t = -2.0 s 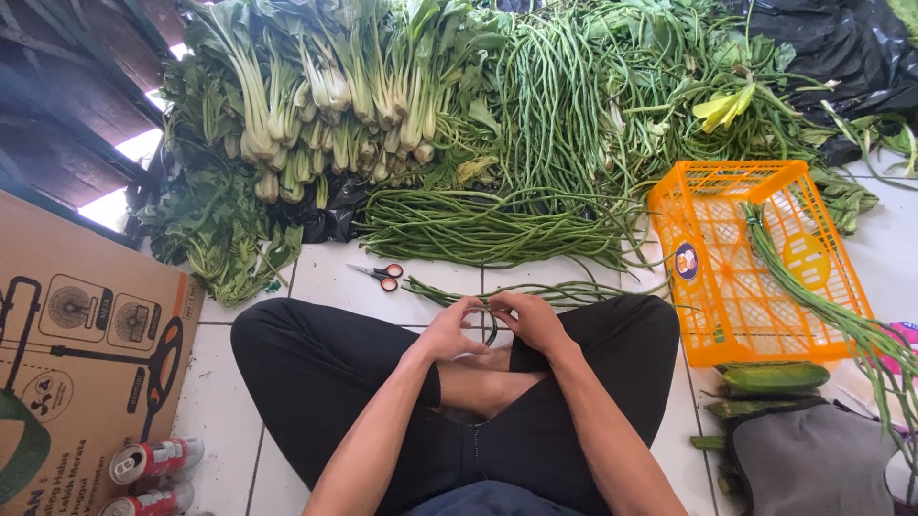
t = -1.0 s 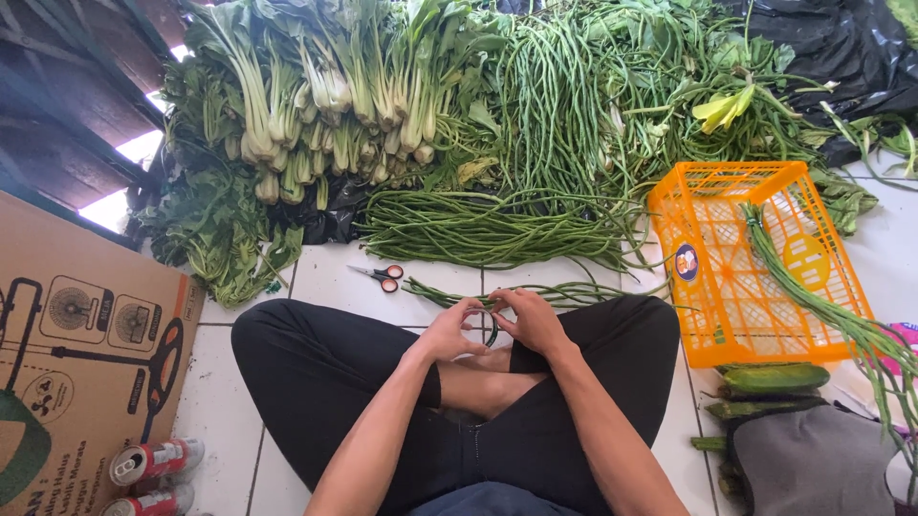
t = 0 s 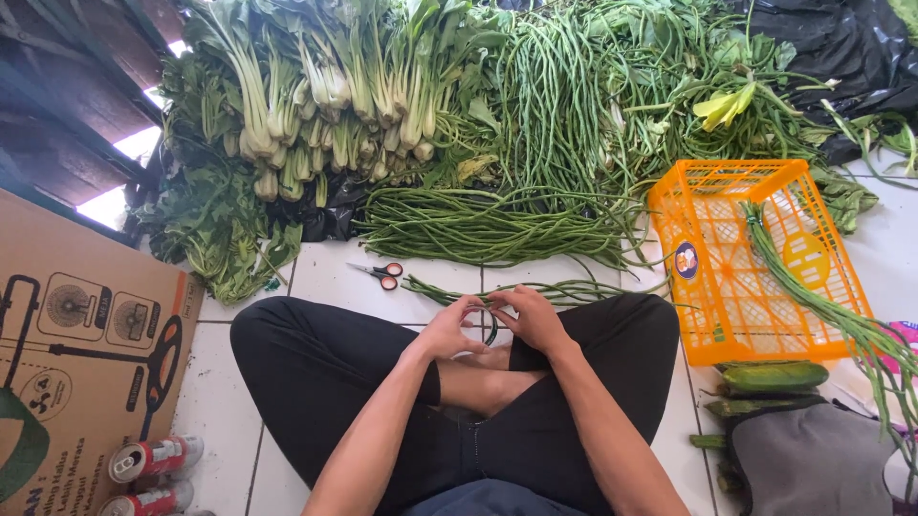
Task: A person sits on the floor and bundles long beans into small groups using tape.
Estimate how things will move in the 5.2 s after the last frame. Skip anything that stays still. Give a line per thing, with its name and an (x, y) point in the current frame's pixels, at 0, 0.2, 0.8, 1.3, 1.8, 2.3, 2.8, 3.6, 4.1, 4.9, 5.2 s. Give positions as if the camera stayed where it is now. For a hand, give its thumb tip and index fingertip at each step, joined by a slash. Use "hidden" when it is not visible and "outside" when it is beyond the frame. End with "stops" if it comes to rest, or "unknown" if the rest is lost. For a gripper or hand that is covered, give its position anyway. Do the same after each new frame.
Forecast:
left hand: (487, 351)/(484, 304) (487, 349)/(484, 303) (487, 349)/(482, 303) (488, 348)/(483, 301) (488, 348)/(482, 302) (487, 347)/(481, 302) (492, 343)/(484, 297) (493, 344)/(488, 295) (490, 335)/(480, 296) stops
right hand: (495, 313)/(490, 299) (494, 312)/(489, 297) (496, 312)/(488, 298) (493, 309)/(485, 297) (496, 312)/(489, 299) (495, 312)/(489, 302) (492, 304)/(490, 297) (491, 294)/(494, 305) (500, 287)/(503, 302) (488, 292)/(486, 289) (488, 291)/(487, 292)

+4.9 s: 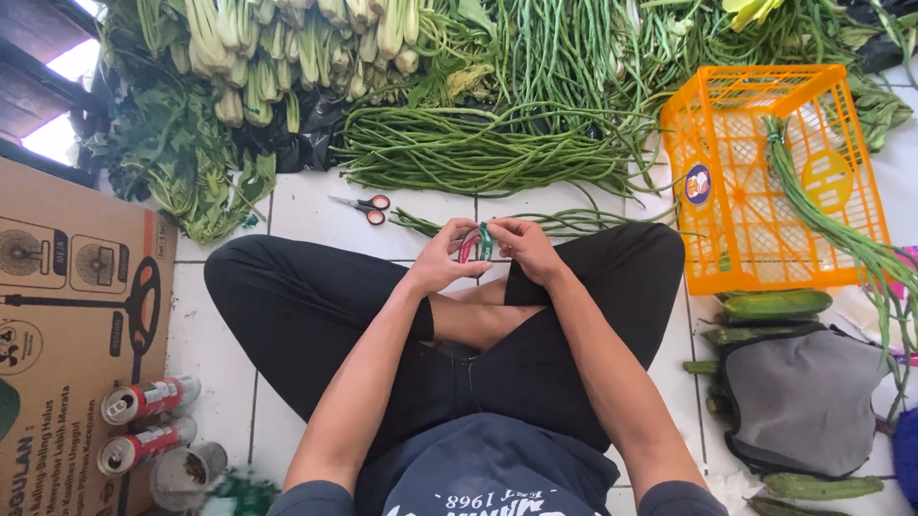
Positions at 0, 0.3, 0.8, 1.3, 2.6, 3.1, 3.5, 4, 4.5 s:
green tape roll: (476, 244) (477, 244) (480, 251) (482, 250) (471, 256) (469, 256) (467, 259) (463, 260) (401, 237)
left hand: (488, 269)/(475, 226) (488, 269)/(477, 224) (488, 283)/(481, 229) (490, 277)/(482, 231) (485, 261)/(463, 254) (485, 257)/(459, 250) (486, 264)/(466, 241) (471, 268)/(463, 233) (405, 247)/(404, 209)
right hand: (486, 226)/(484, 223) (486, 226)/(485, 226) (491, 223)/(490, 229) (493, 224)/(498, 225) (514, 216)/(515, 219) (512, 216)/(514, 219) (512, 209)/(512, 212) (467, 194)/(474, 195) (390, 172)/(398, 170)

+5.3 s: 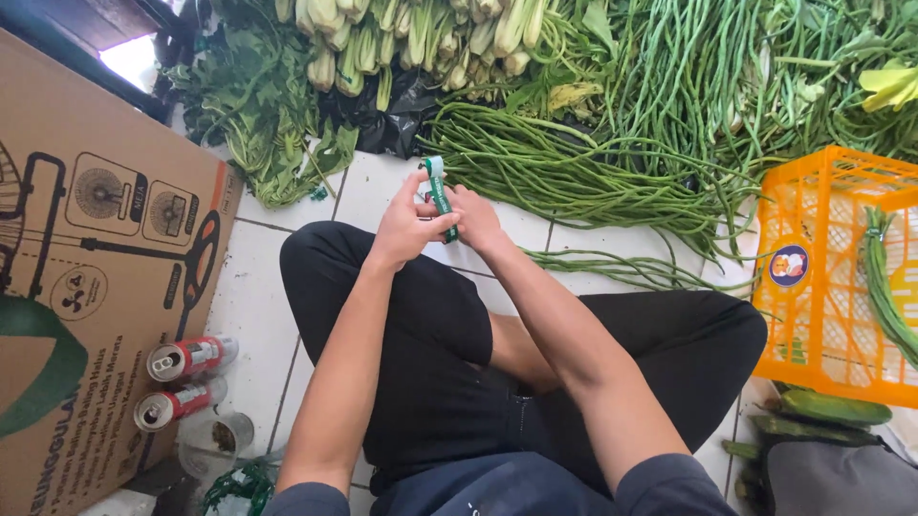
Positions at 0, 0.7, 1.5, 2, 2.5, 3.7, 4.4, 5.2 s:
green tape roll: (442, 205) (446, 213) (454, 218) (457, 222) stops
red and black scissors: (461, 186) (473, 168) (506, 179) (492, 176) (486, 189) (505, 213) (500, 213) (491, 212)
left hand: (455, 220)/(439, 174) (458, 225)/(446, 181) (464, 235)/(456, 186) (466, 239)/(460, 194) stops
right hand: (449, 220)/(446, 203) (478, 185)/(476, 157) (519, 186)/(511, 166) (509, 186)/(500, 165) (500, 198)/(492, 179) (517, 242)/(514, 212) (512, 237)/(512, 213) (514, 231)/(510, 209)

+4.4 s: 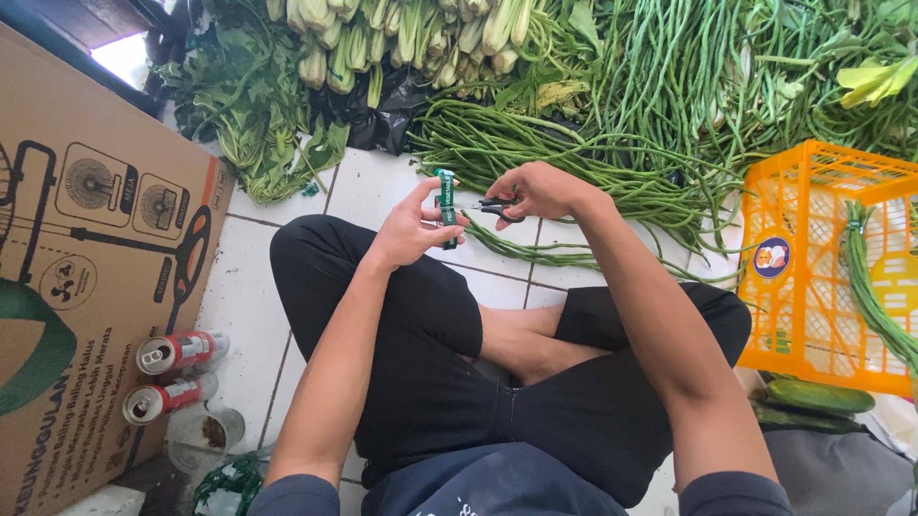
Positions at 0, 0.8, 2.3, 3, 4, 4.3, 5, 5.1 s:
green tape roll: (448, 214) (447, 217) (443, 216) (421, 198) (443, 211) stops
red and black scissors: (491, 206) (481, 206) (419, 206) (426, 217) stops
strip of green tape: hidden hidden (443, 180) (414, 172) (495, 242) (521, 269) (525, 293) (525, 294)
left hand: (458, 232)/(453, 181) (456, 235)/(452, 179) (459, 237)/(444, 185) (442, 221)/(420, 178) (500, 252)/(505, 252) (534, 293)/(529, 281) (531, 316)/(530, 300) (531, 320)/(531, 300)
right hand: (502, 229)/(502, 205) (504, 223)/(500, 201) (449, 233)/(449, 230) (462, 219)/(454, 207) (550, 276)/(549, 262) (548, 275)/(545, 261) (535, 275)/(530, 259) (534, 274)/(535, 255)

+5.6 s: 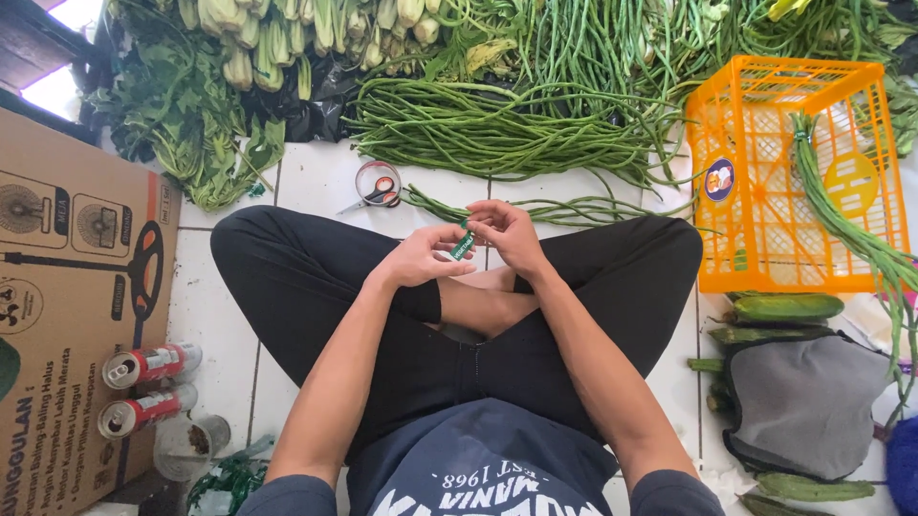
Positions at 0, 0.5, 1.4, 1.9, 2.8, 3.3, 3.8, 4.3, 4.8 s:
small bunch of long beans: (536, 211) (536, 211) (543, 214) (539, 218) (481, 236) stops
strip of green tape: (463, 244) (473, 221) (499, 190) (494, 183) (485, 171) (412, 156) (423, 159) (428, 167) hidden
left hand: (468, 271)/(468, 250) (463, 257)/(467, 233) (431, 218)/(436, 208) (466, 210)/(477, 203) (448, 195)/(446, 231) (450, 200)/(458, 235) (446, 203)/(465, 227) (451, 202)/(458, 221) (461, 209)/(443, 224)
right hand: (468, 227)/(469, 208) (494, 206)/(505, 176) (486, 218)/(488, 192) (471, 236)/(473, 217) (456, 224)/(479, 180) (419, 203)/(413, 197) (428, 198)/(429, 188) (432, 212)/(436, 177) (458, 253)/(465, 234)

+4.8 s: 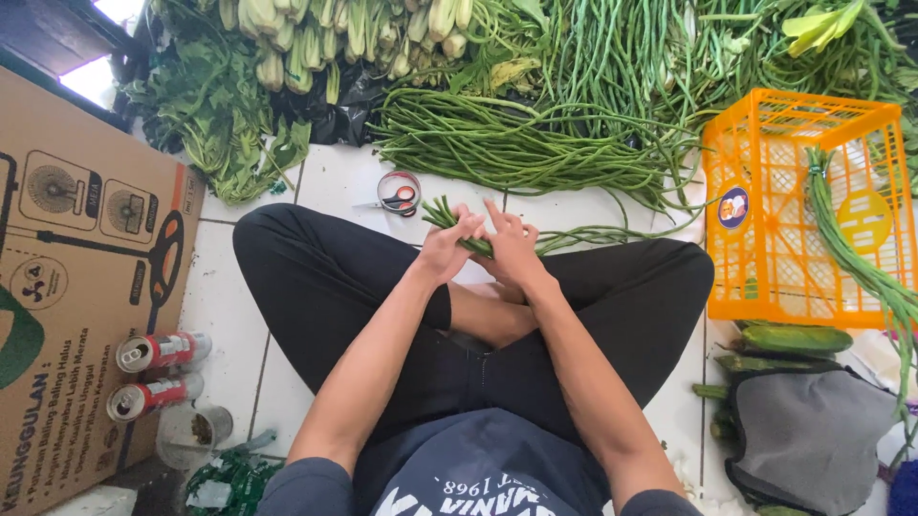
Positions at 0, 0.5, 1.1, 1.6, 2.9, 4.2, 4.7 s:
left hand: (479, 215)/(461, 228) (480, 270)/(509, 234) (460, 198)/(480, 236) (424, 176)/(443, 222) (429, 180)/(432, 227) (409, 176)/(442, 192) (405, 177)/(443, 179)
right hand: (472, 258)/(479, 241) (460, 268)/(463, 243) (477, 257)/(477, 244) (472, 245)/(479, 245) (459, 255)/(465, 245) (451, 205)/(467, 165) (442, 206)/(466, 163)

